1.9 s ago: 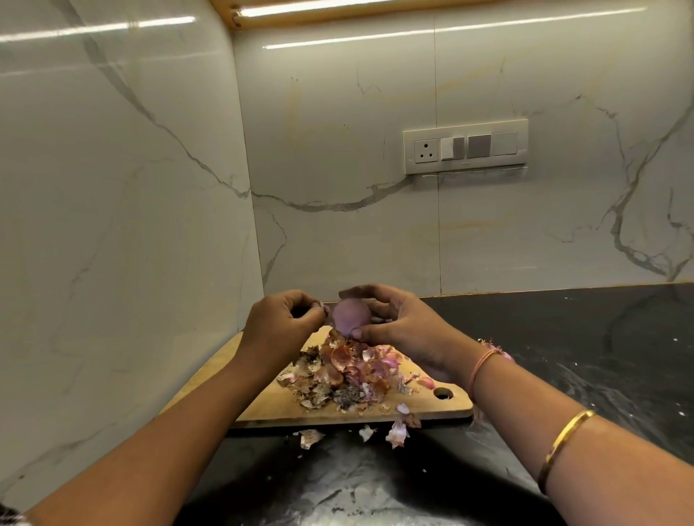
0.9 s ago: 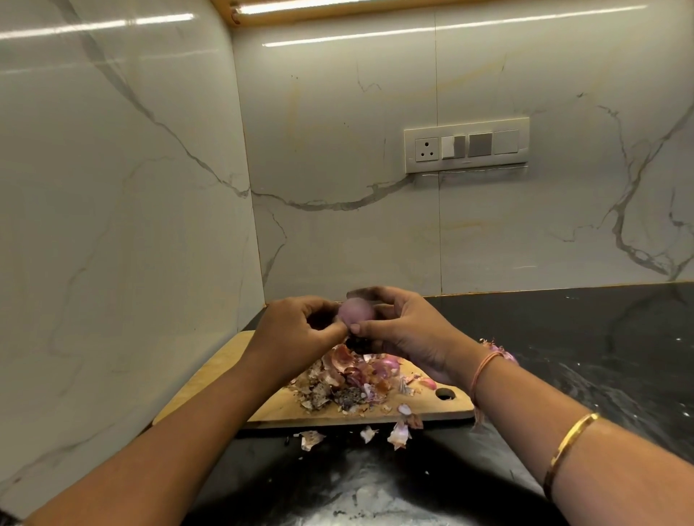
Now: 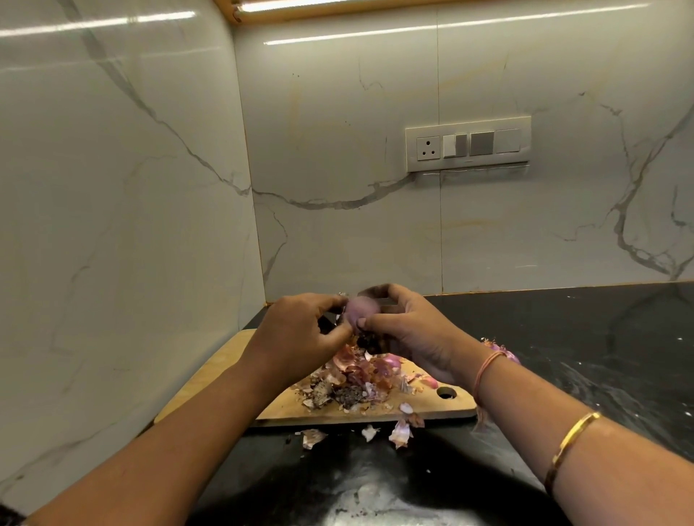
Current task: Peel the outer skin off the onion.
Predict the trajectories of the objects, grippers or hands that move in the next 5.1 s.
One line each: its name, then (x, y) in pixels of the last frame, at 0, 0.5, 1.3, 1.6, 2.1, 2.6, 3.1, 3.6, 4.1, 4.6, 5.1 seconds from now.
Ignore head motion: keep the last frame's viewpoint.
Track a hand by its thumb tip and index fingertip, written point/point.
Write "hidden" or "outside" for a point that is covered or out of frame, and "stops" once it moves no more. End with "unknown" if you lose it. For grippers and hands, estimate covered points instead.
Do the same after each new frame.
small red onion: (362, 311) (359, 314) (354, 307) (358, 313) (351, 315) (355, 308) (355, 318) (351, 317) (357, 311) (352, 317) (351, 321)
left hand: (357, 314)/(354, 289) (351, 315)/(350, 305) (315, 314)/(316, 312) (336, 305)/(341, 300) (347, 314)/(344, 299) (321, 310)/(333, 304) (353, 311)/(349, 310) (332, 312)/(341, 304) (320, 307)/(335, 308) (351, 312)/(350, 316) (337, 313)/(341, 311)
right hand: (355, 324)/(351, 298) (351, 331)/(347, 304) (357, 323)/(345, 288) (357, 327)/(348, 296) (345, 336)/(346, 301) (355, 329)/(349, 295) (351, 343)/(345, 304) (353, 340)/(344, 303) (358, 326)/(350, 292) (353, 338)/(343, 302) (351, 343)/(344, 305)

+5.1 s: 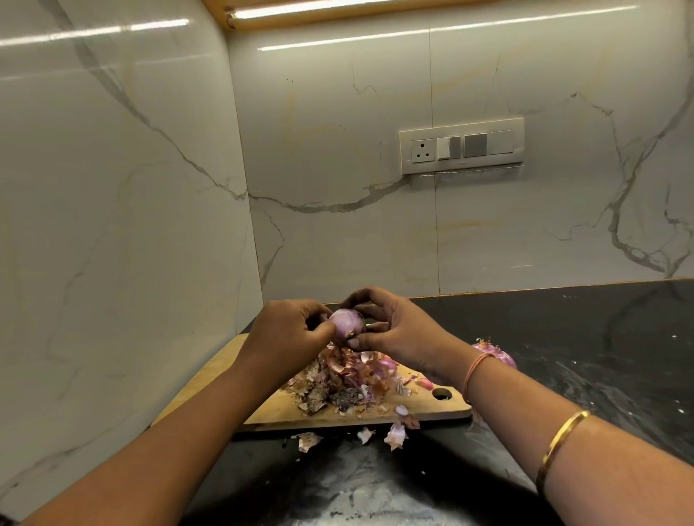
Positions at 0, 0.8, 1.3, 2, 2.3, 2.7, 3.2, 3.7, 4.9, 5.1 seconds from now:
left hand: (332, 316)/(337, 314) (336, 315)/(346, 314) (338, 319)/(341, 310) (336, 316)/(348, 316) (340, 329)/(348, 318) (326, 321)/(337, 311) (318, 316)/(332, 328) (347, 326)/(351, 319) (350, 325)/(349, 312) (346, 329)/(348, 320)

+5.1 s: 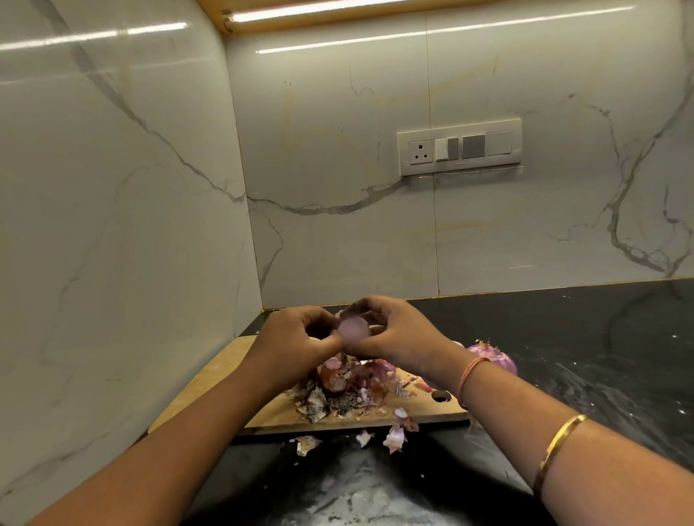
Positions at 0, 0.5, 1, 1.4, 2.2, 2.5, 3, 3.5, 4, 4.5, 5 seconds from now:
left hand: (345, 331)/(347, 322) (344, 333)/(348, 323) (337, 319)/(338, 326) (315, 311)/(323, 326) (338, 323)/(339, 310) (322, 315)/(330, 313) (343, 329)/(344, 319) (319, 320)/(327, 318) (341, 323)/(344, 319) stops
right hand: (343, 349)/(337, 319) (345, 347)/(343, 312) (339, 341)/(334, 302) (345, 350)/(338, 296) (341, 346)/(342, 313) (349, 346)/(337, 305) (343, 340)/(337, 305) (350, 347)/(333, 310) (342, 343)/(334, 301) (335, 339)/(334, 310) (344, 343)/(337, 306)

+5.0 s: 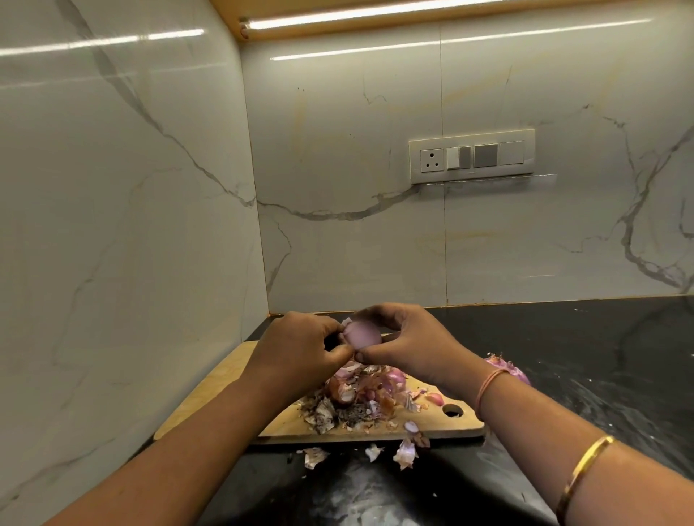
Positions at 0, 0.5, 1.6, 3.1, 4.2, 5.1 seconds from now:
left hand: (354, 334)/(354, 328) (341, 331)/(344, 324) (349, 332)/(348, 326) (332, 330)/(344, 326) (337, 329)/(347, 323) (353, 335)/(357, 318)

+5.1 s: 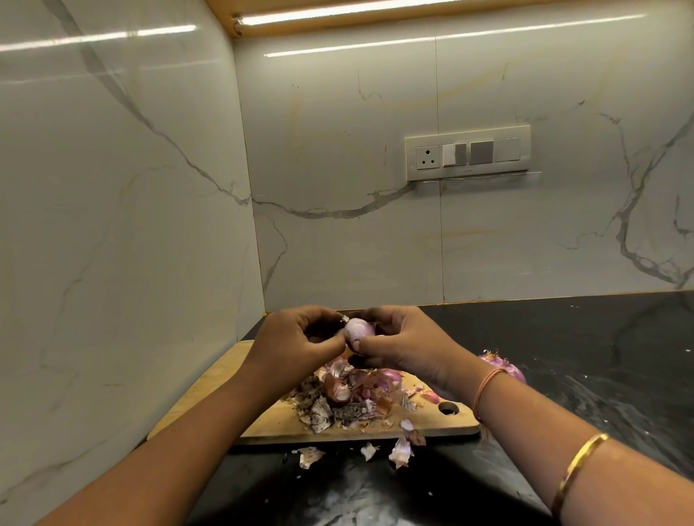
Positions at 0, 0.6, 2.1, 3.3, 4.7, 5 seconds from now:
left hand: (348, 333)/(352, 317) (338, 331)/(345, 322) (330, 324)/(341, 326) (331, 328)/(331, 316) (348, 329)/(344, 310) (342, 324)/(341, 310)
right hand: (354, 347)/(339, 323) (350, 342)/(334, 331) (342, 363)/(337, 319) (341, 351)/(333, 313) (347, 330)/(345, 308) (369, 310)/(348, 317)

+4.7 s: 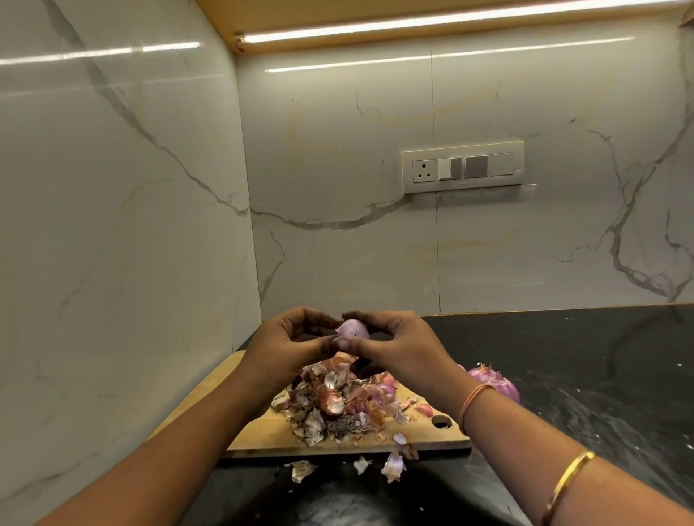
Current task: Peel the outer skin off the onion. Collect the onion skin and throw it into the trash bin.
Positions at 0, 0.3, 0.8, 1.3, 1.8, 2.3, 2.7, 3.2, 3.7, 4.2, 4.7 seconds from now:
small red onion: (351, 334) (352, 338) (352, 341) (352, 348) (398, 322) (487, 334) (481, 342) (468, 362) (467, 363) (466, 363) hidden
left hand: (342, 341)/(339, 322) (336, 337)/(336, 322) (334, 333)/(335, 319) (338, 334)/(338, 320) (339, 346)/(345, 335) (335, 346)/(341, 338) (336, 350)/(342, 343) (332, 342)/(337, 330) (296, 328)/(310, 318) (282, 340)/(297, 332) (282, 336)/(293, 328)
right hand: (342, 342)/(340, 320) (363, 322)/(343, 329) (339, 356)/(339, 331) (353, 338)/(338, 339) (381, 333)/(391, 311) (476, 331)/(477, 316) (476, 339)/(479, 328) (470, 342)/(457, 351) (443, 329)/(422, 312) (389, 359)/(379, 344) (363, 328)/(354, 330)

